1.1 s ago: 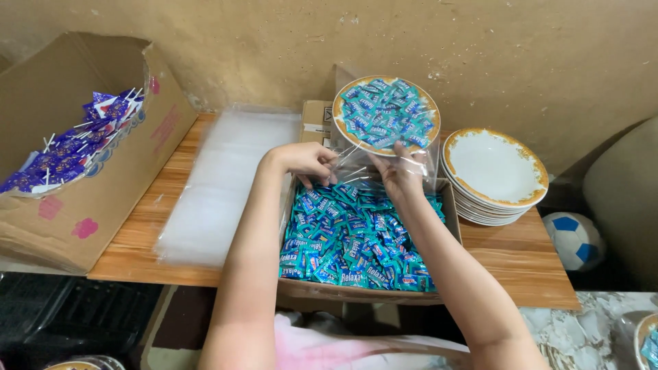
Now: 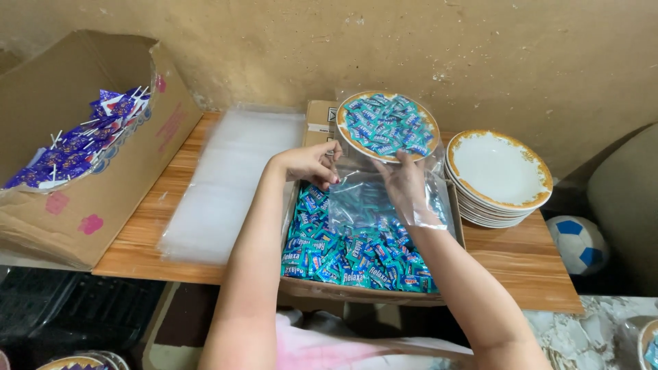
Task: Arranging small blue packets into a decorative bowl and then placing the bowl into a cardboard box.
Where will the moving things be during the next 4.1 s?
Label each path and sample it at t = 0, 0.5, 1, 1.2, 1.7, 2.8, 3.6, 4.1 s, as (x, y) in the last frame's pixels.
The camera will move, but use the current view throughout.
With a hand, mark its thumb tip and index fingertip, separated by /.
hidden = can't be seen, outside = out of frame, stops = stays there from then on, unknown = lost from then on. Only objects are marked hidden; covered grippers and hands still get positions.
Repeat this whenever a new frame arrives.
gold-rimmed bowl filled with blue packets: (388, 126) (383, 136) (383, 136) (383, 136) (383, 136) (383, 136) (392, 154) (410, 164)
clear plastic bag: (387, 168) (384, 170) (386, 181) (382, 179) (376, 181) (384, 185) (398, 181) (417, 189)
left hand: (337, 183)/(338, 161) (335, 156)/(329, 147) (342, 155)/(330, 140) (328, 163)/(319, 150) (318, 161)/(313, 156) (329, 167)/(332, 164) (374, 172)/(358, 173) (387, 185)/(388, 189)
right hand: (400, 149)/(414, 143) (380, 196)/(378, 193) (416, 188)/(406, 185) (411, 183)/(407, 179) (431, 176)/(429, 179) (440, 180)/(441, 189) (455, 195)/(453, 198) (487, 195)/(447, 205)

